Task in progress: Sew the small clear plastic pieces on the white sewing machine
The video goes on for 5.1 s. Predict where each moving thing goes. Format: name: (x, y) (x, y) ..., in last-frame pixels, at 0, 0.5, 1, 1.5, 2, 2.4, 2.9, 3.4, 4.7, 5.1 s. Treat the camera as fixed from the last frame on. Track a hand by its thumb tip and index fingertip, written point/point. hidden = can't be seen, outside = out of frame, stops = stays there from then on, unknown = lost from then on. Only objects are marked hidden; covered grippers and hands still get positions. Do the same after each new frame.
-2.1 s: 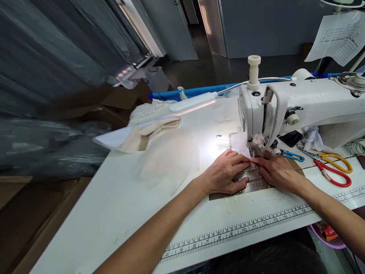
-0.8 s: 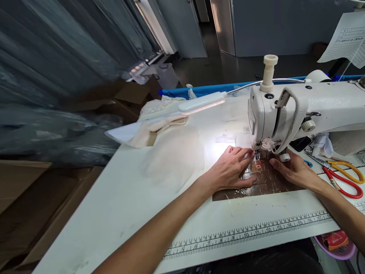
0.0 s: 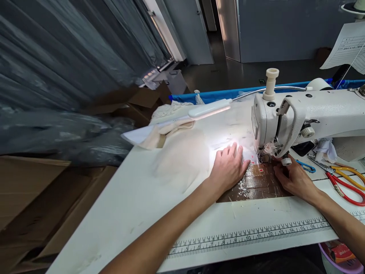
small clear plastic piece: hidden hidden hidden hidden hidden (191, 164) (231, 175) (249, 185) (255, 226) (243, 233)
right hand: (275, 166)/(272, 165) (274, 167)/(269, 162) (274, 168)/(268, 163) (275, 170)/(268, 167) (275, 174)/(267, 164) (274, 175)/(266, 162) (272, 174)/(265, 162) (273, 172)/(266, 166) (259, 220)/(244, 204) (251, 218)/(243, 203)

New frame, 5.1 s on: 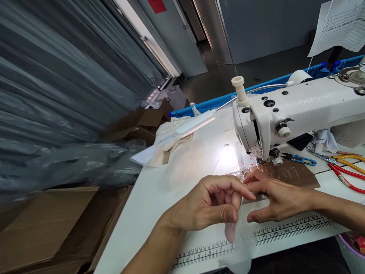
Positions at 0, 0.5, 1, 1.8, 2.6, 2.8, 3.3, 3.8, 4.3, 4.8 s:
small clear plastic piece: (238, 240) (244, 186) (242, 182) (245, 181) (250, 181) stops
left hand: (238, 218)/(252, 205) (245, 152)/(237, 157) (237, 152)/(244, 154) (242, 167)/(245, 163) (256, 180)/(259, 180) stops
right hand: (250, 222)/(242, 208) (259, 184)/(256, 182) (257, 175)/(259, 181) (262, 179)/(262, 174) (270, 168)/(262, 166) (267, 173)/(257, 171) (266, 172)/(257, 165) (265, 173)/(256, 167) (264, 174)/(255, 169) (267, 174)/(257, 170)

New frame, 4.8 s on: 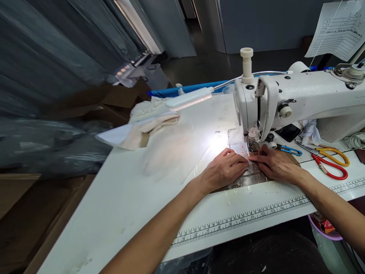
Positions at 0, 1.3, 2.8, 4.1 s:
small clear plastic piece: (241, 165) (240, 167) (236, 156) (237, 159)
left hand: (247, 165)/(247, 167) (247, 172)/(249, 170) (245, 158)/(249, 149) (241, 158)/(244, 159)
right hand: (257, 162)/(247, 159) (259, 169)/(248, 168) (259, 166)/(249, 163) (260, 163)/(248, 161)

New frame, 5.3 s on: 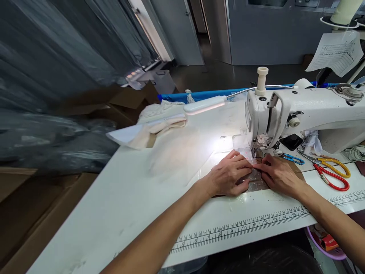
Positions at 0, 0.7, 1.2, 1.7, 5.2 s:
small clear plastic piece: (242, 166) (240, 161) (240, 155) (239, 150) hidden
left hand: (248, 177)/(251, 176) (249, 175)/(252, 167) (250, 172)/(251, 162) (251, 171)/(250, 160) (218, 186)/(222, 185)
right hand: (262, 170)/(251, 166) (261, 169)/(251, 163) (261, 167)/(252, 161) (265, 154)/(265, 159) unknown

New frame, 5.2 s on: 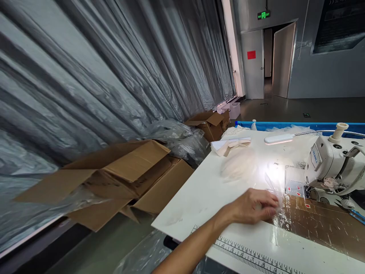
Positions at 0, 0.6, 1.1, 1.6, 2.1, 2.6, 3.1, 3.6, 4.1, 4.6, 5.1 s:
small clear plastic piece: (277, 194) (280, 209) (286, 222) (302, 232) (297, 214) (301, 219) (334, 225) (306, 206) (291, 207) (290, 206) (295, 211)
left hand: (275, 210)/(277, 210) (271, 192)/(270, 187) (288, 215)/(285, 212) (305, 217)/(291, 218) (300, 196)/(293, 197) (292, 213)/(297, 216) (314, 227)/(323, 236) (294, 191)/(292, 196) (285, 182)/(277, 172) unknown

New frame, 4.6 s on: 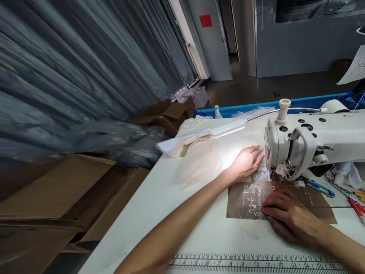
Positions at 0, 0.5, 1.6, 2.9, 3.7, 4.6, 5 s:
small clear plastic piece: (254, 196) (259, 201) (257, 204) (270, 210) (265, 199) (269, 200) (271, 200)
right hand: (271, 217)/(258, 215) (274, 220)/(256, 214) (275, 226)/(258, 220) (283, 230)/(272, 234) (277, 196)/(269, 192) (278, 201)/(267, 196) (283, 203)/(268, 201)

